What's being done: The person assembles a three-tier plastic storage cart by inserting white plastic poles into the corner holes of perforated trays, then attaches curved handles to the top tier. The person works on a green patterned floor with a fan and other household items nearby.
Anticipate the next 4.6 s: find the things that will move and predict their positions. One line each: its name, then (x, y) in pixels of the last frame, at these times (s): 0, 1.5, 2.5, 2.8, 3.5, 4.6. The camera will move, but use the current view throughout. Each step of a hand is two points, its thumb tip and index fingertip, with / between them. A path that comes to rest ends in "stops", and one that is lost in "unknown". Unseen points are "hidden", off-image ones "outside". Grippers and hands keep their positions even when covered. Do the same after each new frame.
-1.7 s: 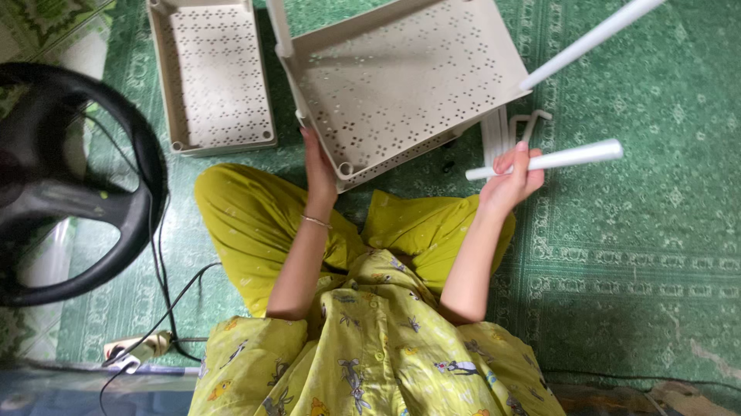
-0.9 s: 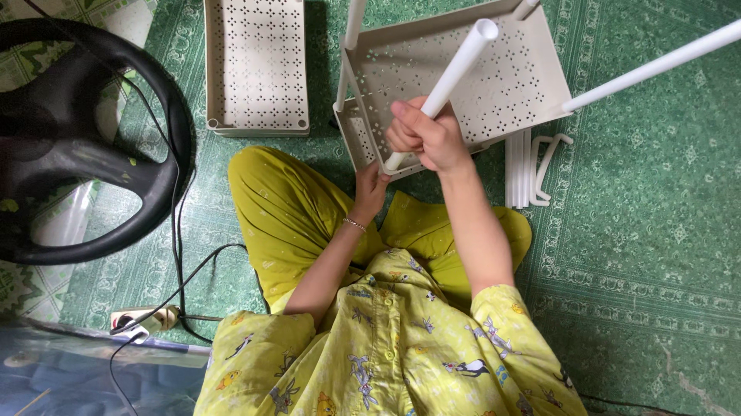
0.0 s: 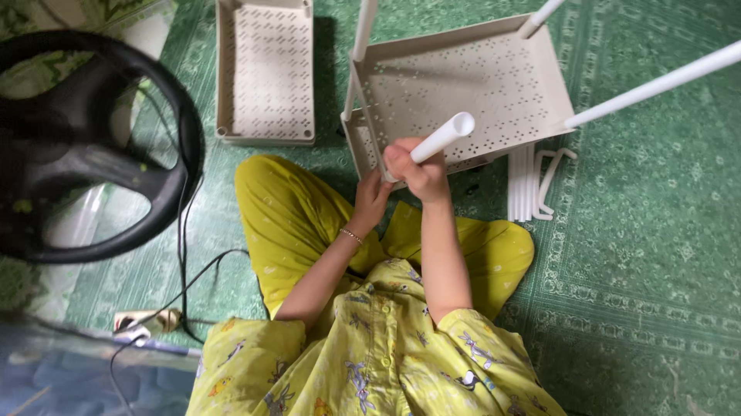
beige plastic cart frame: (463, 92) (463, 111) stops
white plastic pole: (428, 148) (429, 132) (417, 142) stops
beige perforated tray: (266, 69) (273, 65) outside outside outside outside
left hand: (393, 178)/(392, 166) (295, 122)/(269, 130) (226, 80)/(160, 32) (245, 37)/outside outside outside
right hand: (394, 149)/(405, 171) (405, 161)/(429, 136) (469, 150)/(491, 126) (534, 125)/(566, 64) (704, 31)/outside (610, 84)/(697, 21)

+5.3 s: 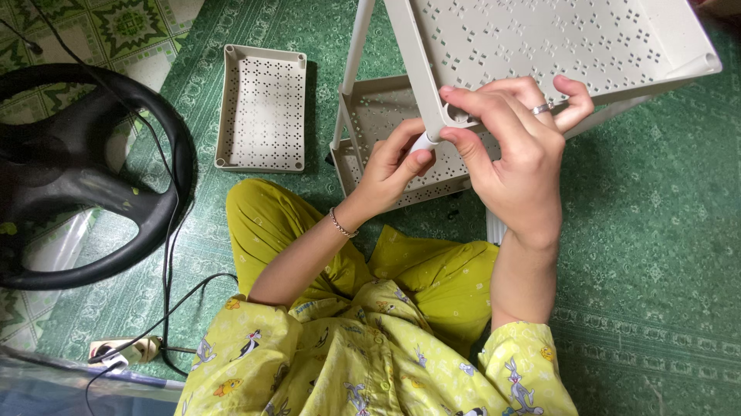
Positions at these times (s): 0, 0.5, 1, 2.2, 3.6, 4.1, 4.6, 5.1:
beige plastic cart frame: (405, 133) (402, 134) (404, 133) (395, 117) (415, 131) (429, 127) (431, 128) (434, 121)
white plastic pole: (411, 153) (408, 154) (410, 153) (407, 140) (485, 165) (523, 144) (558, 140) (507, 169)
beige perforated tray: (544, 35) (540, 40) (543, 40) (549, 30) (497, 30) (513, 22) (542, 33) (534, 22)
left hand: (429, 152)/(437, 128) (427, 153)/(434, 127) (429, 154)/(436, 125) (429, 137)/(434, 123) (375, 65)/(380, 54) (426, 109)/(424, 94) (443, 123)/(437, 90) (445, 124)/(443, 105)
right hand: (442, 128)/(450, 103) (437, 128)/(447, 100) (445, 127)/(449, 104) (447, 106)/(437, 85) (529, 130)/(537, 122) (586, 100)/(575, 80) (457, 84)/(446, 62) (468, 92)/(477, 27)

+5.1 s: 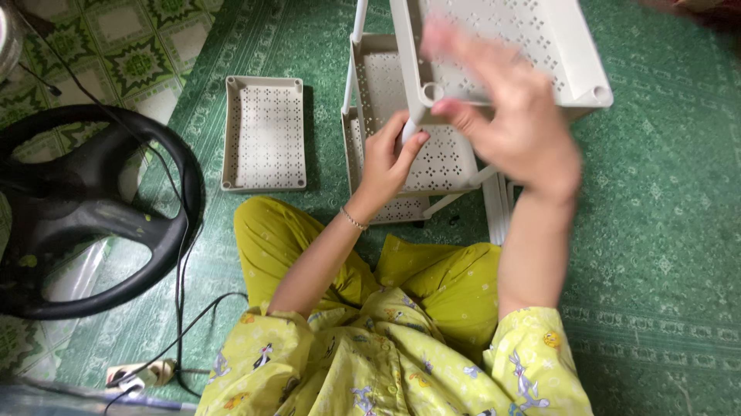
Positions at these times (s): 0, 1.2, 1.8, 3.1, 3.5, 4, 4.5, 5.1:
beige plastic cart frame: (417, 133) (427, 140) (407, 137) (438, 138) (437, 140) (442, 143) (429, 164) (432, 161)
white plastic pole: (489, 173) (508, 157) (521, 150) (523, 156) (524, 133) hidden hidden hidden
beige perforated tray: (498, 35) (479, 32) (489, 26) (540, 83) (506, 74) (500, 65) (510, 66) (530, 54)
left hand: (426, 135)/(423, 117) (418, 129)/(418, 120) (418, 135)/(413, 110) (319, 96)/(291, 68) (324, 79)/(296, 47) (353, 103)/(363, 108) (384, 139)/(399, 133) (395, 151)/(402, 153)
right hand: (433, 106)/(435, 47) (516, 63)/outside (406, 81)/(442, 33) (540, 141)/(543, 124) (586, 138)/(588, 121) (629, 130)/(623, 110) (444, 127)/(440, 106) (371, 76)/outside

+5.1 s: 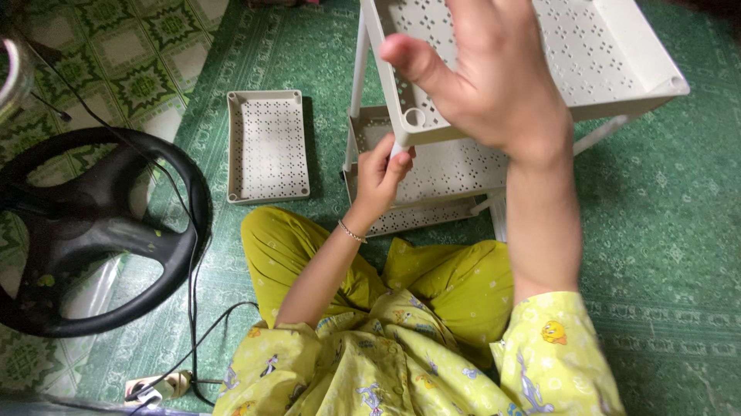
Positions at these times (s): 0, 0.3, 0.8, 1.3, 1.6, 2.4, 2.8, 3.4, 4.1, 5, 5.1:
beige plastic cart frame: (440, 162) (438, 172) (462, 162) (426, 166) (421, 168) (429, 158) (426, 160) (428, 165) (426, 159) (399, 152) (387, 152)
beige perforated tray: (527, 52) (515, 55) (519, 54) (524, 63) (498, 49) (473, 69) (472, 71) (488, 56) (463, 41) (423, 50) (400, 58)
left hand: (403, 155)/(409, 156) (402, 155)/(408, 164) (407, 163)/(407, 162) (371, 89)/(346, 62) (363, 87)/(368, 89) (395, 124)/(370, 92) (399, 126)/(374, 93) (400, 135)/(377, 103) (398, 131)/(372, 95) (325, 93)/(304, 64) (308, 88)/(286, 61)
right hand: (380, 85)/outside (314, 152)/(281, 27) (354, 109)/(381, 7) (428, 133)/(424, 84) (445, 154)/(431, 104) (507, 134)/(489, 100) (515, 130)/(495, 100) unknown

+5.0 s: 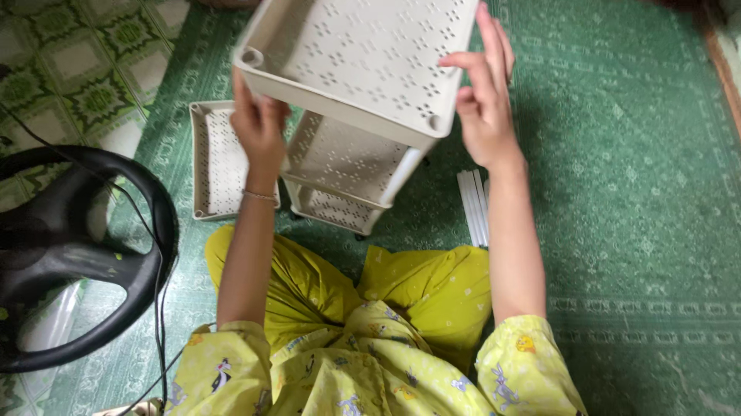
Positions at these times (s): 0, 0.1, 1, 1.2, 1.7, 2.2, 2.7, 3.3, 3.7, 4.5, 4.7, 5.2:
beige plastic cart frame: (347, 156) (341, 153) (351, 147) (355, 152) (339, 153) (311, 141) (313, 146) (345, 132) (354, 145) (338, 117) (329, 112) (355, 123)
beige perforated tray: (365, 46) (349, 54) (278, 107) (272, 110) (260, 111) hidden hidden (260, 62) (296, 90) (206, 77) (257, 73) (348, 65)
small black plastic piece: (426, 161) (426, 161) (426, 161) (426, 161) (426, 161) (426, 161) (448, 190) hidden hidden (435, 208) (439, 213) hidden
left hand: (269, 93)/(243, 63) (250, 89)/(223, 59) (330, 212)/(344, 205) (319, 207)/(331, 200) (282, 191)/(300, 188) (191, 190)/(224, 196) (194, 195)/(201, 208) (206, 178)/(238, 194) (232, 178)/(258, 197) (275, 151)/(266, 149) (277, 156)/(242, 139) (283, 158)/(254, 128)
right hand: (466, 93)/(441, 65) (449, 101)/(431, 76) (430, 235)/(436, 220) (439, 280)/(448, 274) (418, 282)/(429, 284) (449, 209)/(451, 204) (434, 203)/(433, 194) (406, 166)/(407, 161) (394, 162)/(394, 154) (429, 214)/(431, 208) (432, 216)/(436, 207) (418, 167)/(433, 152)

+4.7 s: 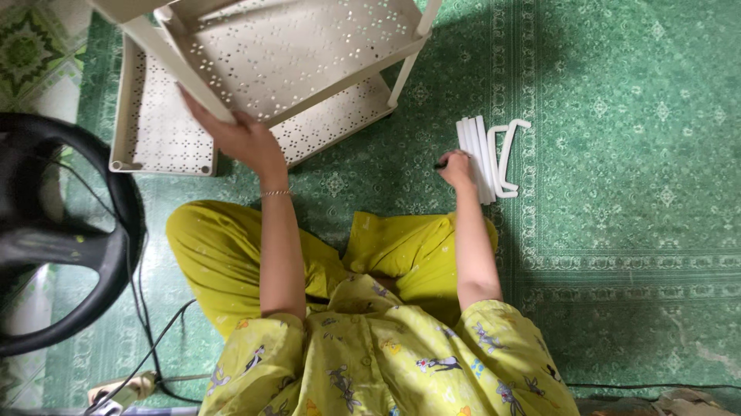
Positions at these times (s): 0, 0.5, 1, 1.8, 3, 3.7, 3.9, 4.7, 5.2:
beige plastic cart frame: (295, 46) (334, 59) (345, 75) (338, 102) (364, 119) (355, 92) (365, 83) (373, 97) (368, 99)
beige perforated tray: outside outside outside (325, 19) outside outside outside outside outside
white plastic pole: hidden hidden hidden (481, 158) outside outside outside outside outside
small black plastic piece: (441, 165) hidden hidden (460, 165) hidden hidden hidden hidden hidden
left hand: (237, 109)/(183, 90) (248, 110)/(203, 74) (265, 116)/(215, 119) (416, 153)/(423, 143) (466, 172)/(488, 152) (537, 89)/(492, 73) (546, 86)/(500, 75) (551, 81)/(517, 69) (540, 68)/(548, 54)
right hand: (434, 166)/(439, 156) (416, 111)/(434, 90) (421, 142)/(427, 137) (470, 172)/(471, 167) outside outside outside outside (584, 19)/(584, 6)

